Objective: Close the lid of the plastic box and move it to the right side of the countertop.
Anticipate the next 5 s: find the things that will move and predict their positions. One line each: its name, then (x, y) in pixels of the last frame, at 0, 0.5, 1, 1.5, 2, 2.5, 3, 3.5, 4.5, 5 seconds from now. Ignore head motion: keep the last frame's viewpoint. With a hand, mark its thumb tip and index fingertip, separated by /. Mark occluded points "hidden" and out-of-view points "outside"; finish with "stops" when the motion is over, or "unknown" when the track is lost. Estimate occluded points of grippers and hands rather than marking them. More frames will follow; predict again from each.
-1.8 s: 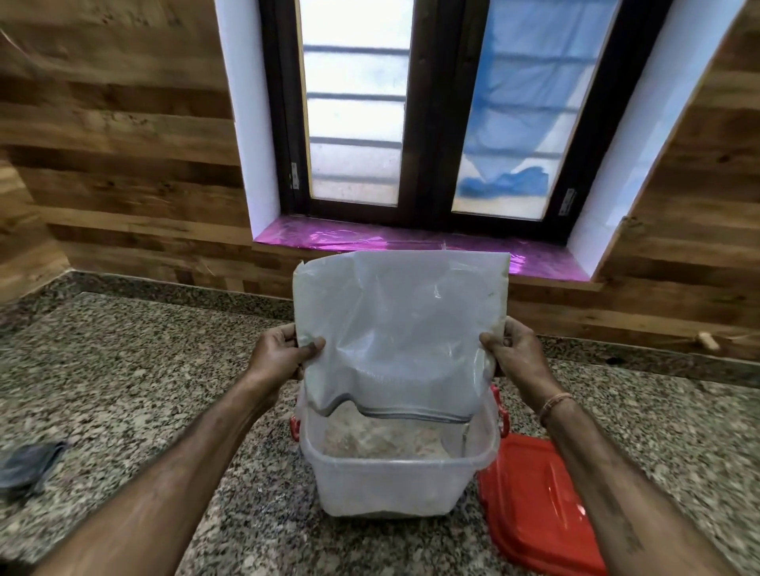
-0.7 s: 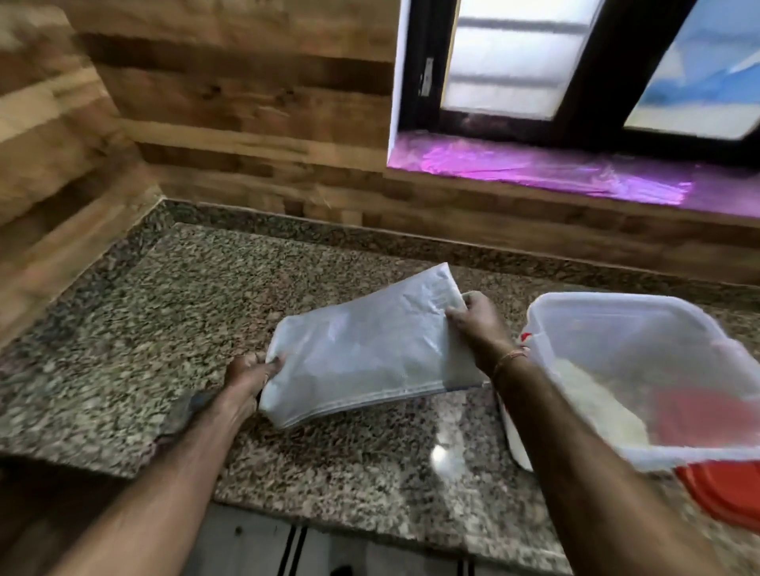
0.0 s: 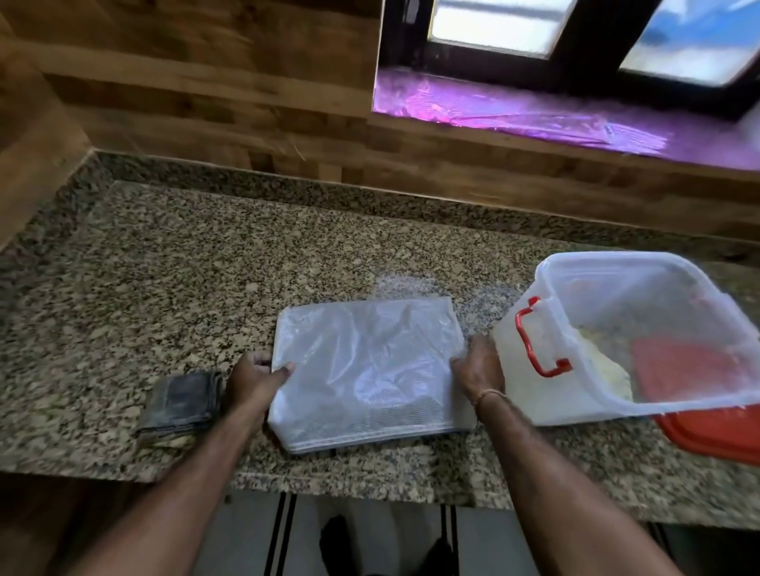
translucent plastic box: (629, 341) (629, 341) (629, 341) (629, 341) (629, 341) (629, 341) (629, 341) (629, 341) (622, 393) (613, 386)
red plastic lid: (712, 425) (712, 425) (712, 425) (712, 425) (694, 398) outside outside (664, 318) (655, 324) (650, 318)
left hand: (292, 365)/(272, 362) (395, 278)/(359, 261) (742, 307)/(690, 275) outside/(716, 324) outside/(743, 332) outside/(747, 330) outside/(744, 244) (618, 281)/(547, 261) (603, 291)/(551, 297) (599, 290)/(555, 305)
right hand: (454, 359)/(467, 347) (481, 272)/(500, 239) outside outside (730, 405)/outside outside outside (743, 309)/(735, 302) (740, 305)/(735, 319) (731, 300)/(715, 320)

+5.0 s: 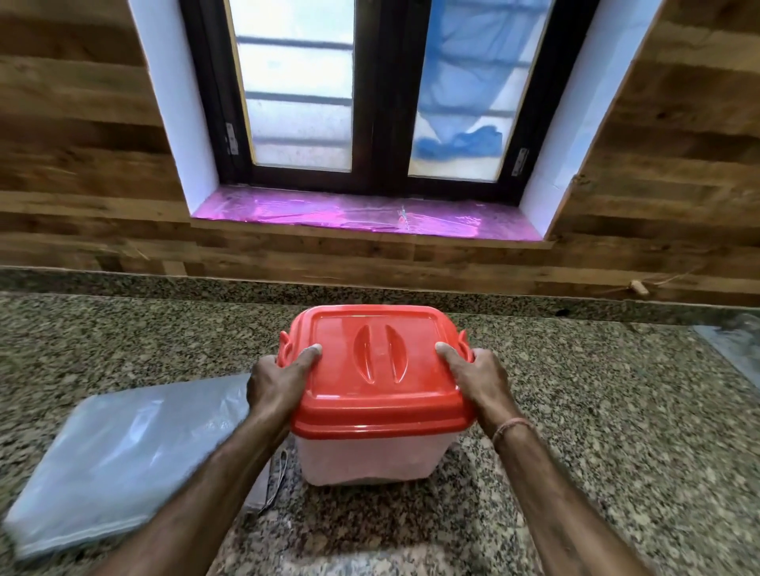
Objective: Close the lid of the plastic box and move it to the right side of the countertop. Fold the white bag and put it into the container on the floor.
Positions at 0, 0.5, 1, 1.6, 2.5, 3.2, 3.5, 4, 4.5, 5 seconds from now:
white plastic bag: (140, 457) (140, 457) (140, 457) (140, 457) (223, 441) (225, 430) (224, 433) (234, 470) (231, 445) (207, 434)
translucent plastic box: (374, 439) (394, 324) (393, 320) (384, 316) stops
red plastic lid: (378, 366) (393, 273) (393, 270) stops
left hand: (314, 343)/(299, 362) (353, 251)/(338, 273) (354, 250)/(341, 269) (295, 303)/(261, 304) (71, 469)/(70, 468) (98, 482)/(93, 485) (114, 492)/(73, 486) (148, 424)/(139, 430) (140, 404)/(128, 416) (87, 471)/(74, 478)
right hand: (439, 342)/(450, 363) (440, 257)/(447, 277) (437, 253)/(442, 273) (363, 290)/(388, 260) (263, 442)/(275, 447) (212, 451)/(221, 453) (223, 467)/(227, 472) (272, 460)/(274, 463) (275, 401)/(275, 415) (239, 417)/(250, 444)

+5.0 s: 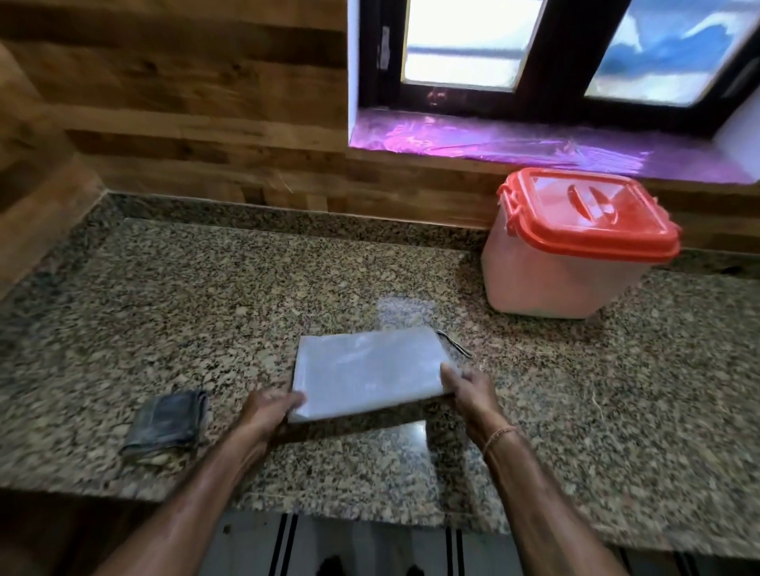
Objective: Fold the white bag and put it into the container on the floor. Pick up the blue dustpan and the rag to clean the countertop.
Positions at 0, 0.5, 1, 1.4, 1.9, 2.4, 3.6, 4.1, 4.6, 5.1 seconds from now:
white plastic bag: (370, 373) (371, 405) (376, 412) (360, 396) (209, 564) outside outside outside outside outside
left hand: (303, 403)/(297, 409) (324, 428)/(306, 383) (341, 391)/(331, 396) (322, 377)/(313, 390) outside outside outside outside outside outside
right hand: (439, 366)/(443, 391) (434, 407)/(454, 401) (411, 402)/(405, 406) (404, 379)/(405, 394) (278, 535)/(287, 535) outside outside outside outside outside

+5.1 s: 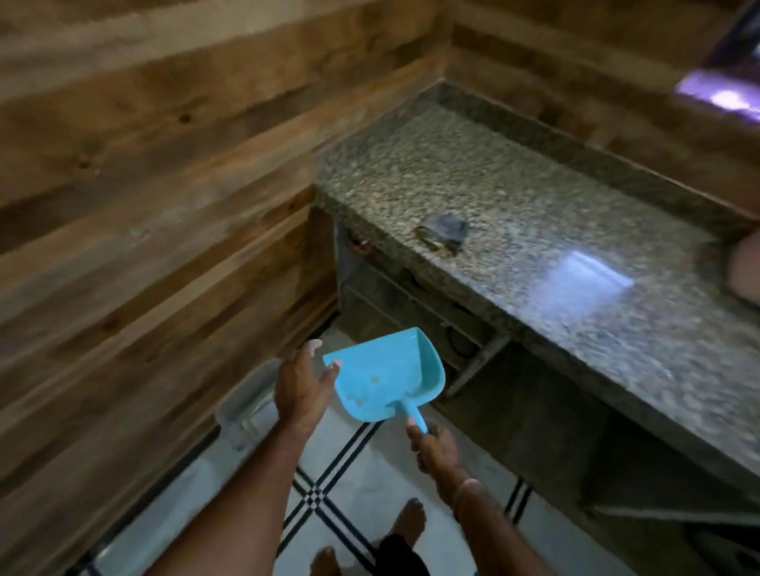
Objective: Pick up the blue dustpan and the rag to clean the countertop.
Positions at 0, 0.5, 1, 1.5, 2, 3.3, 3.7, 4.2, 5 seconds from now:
blue dustpan: (385, 376) (508, 388) (504, 375) (503, 374) (542, 405) (594, 428) (587, 421) (559, 410) (590, 434)
folded dark grey rag: (443, 232) (443, 232) (447, 230) (472, 239) (583, 317) (610, 339) (537, 239) (606, 271) (596, 242)
left hand: (337, 362)/(318, 342) (478, 341)/(462, 320) (478, 243)/(449, 231) (479, 235)/(471, 227) (589, 314)/(580, 315) (631, 346)/(624, 346) (549, 247)/(540, 242) (619, 269)/(611, 274) (604, 241)/(592, 240)
right hand: (410, 421)/(411, 429) (521, 426)/(508, 442) (512, 413)/(502, 418) (502, 411)/(492, 419) (531, 444)/(519, 450) (597, 474)/(597, 463) (595, 462)/(595, 455) (565, 435)/(567, 433) (584, 467)/(585, 458)

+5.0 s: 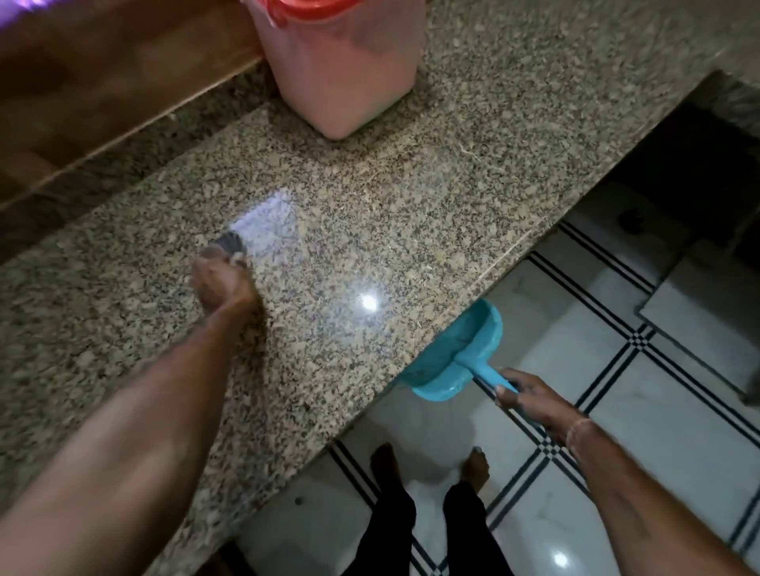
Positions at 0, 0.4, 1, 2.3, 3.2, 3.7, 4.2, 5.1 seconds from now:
blue dustpan: (456, 353) (467, 347) (489, 332) (523, 315) (541, 287) (530, 281) (539, 275) (564, 269)
folded dark grey rag: (227, 245) (287, 201) (392, 199) (508, 222) (436, 170) (464, 150) (497, 135) (493, 104)
left hand: (232, 252)/(224, 260) (292, 210)/(293, 215) (405, 202)/(409, 205) (504, 233)/(498, 231) (433, 177)/(433, 173) (469, 154)/(472, 161) (509, 130)/(508, 143) (501, 97)/(487, 105)
right hand: (496, 391)/(486, 381) (508, 390)/(498, 381) (538, 381)/(530, 366) (575, 361)/(562, 353) (602, 325)/(586, 314) (579, 311)/(567, 304) (588, 297)/(579, 296) (619, 308)/(608, 303)

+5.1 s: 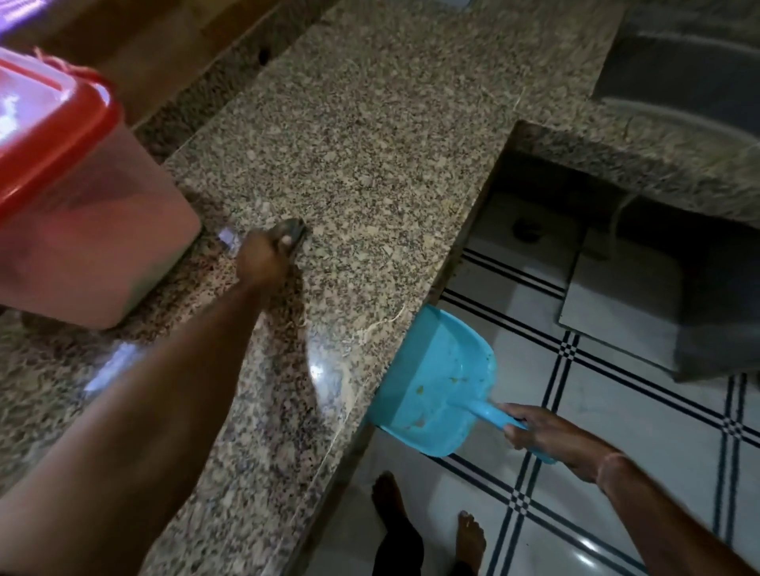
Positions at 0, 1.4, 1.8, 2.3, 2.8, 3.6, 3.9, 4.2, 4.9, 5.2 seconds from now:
blue dustpan: (435, 382) (418, 430) (419, 429) (424, 455) (426, 441) (422, 438) (435, 435) (424, 442) (431, 446) (426, 449)
folded dark grey rag: (289, 234) (367, 352) (297, 399) (352, 364) (372, 357) (381, 364) (418, 405) (355, 384) (393, 349) (380, 361)
left hand: (290, 230)/(287, 232) (364, 348)/(374, 339) (283, 399)/(288, 402) (345, 374)/(339, 367) (373, 356)/(363, 356) (376, 359)/(371, 374) (412, 398)/(410, 412) (343, 379)/(346, 388) (394, 353)/(388, 355) (377, 358)/(374, 376)
right hand: (497, 428)/(491, 408) (492, 476)/(483, 450) (506, 478)/(488, 452) (503, 497)/(486, 480) (507, 479)/(489, 464) (492, 455)/(471, 444) (494, 457)/(474, 445) (496, 460)/(474, 448) (507, 466)/(486, 455) (502, 462)/(481, 449)

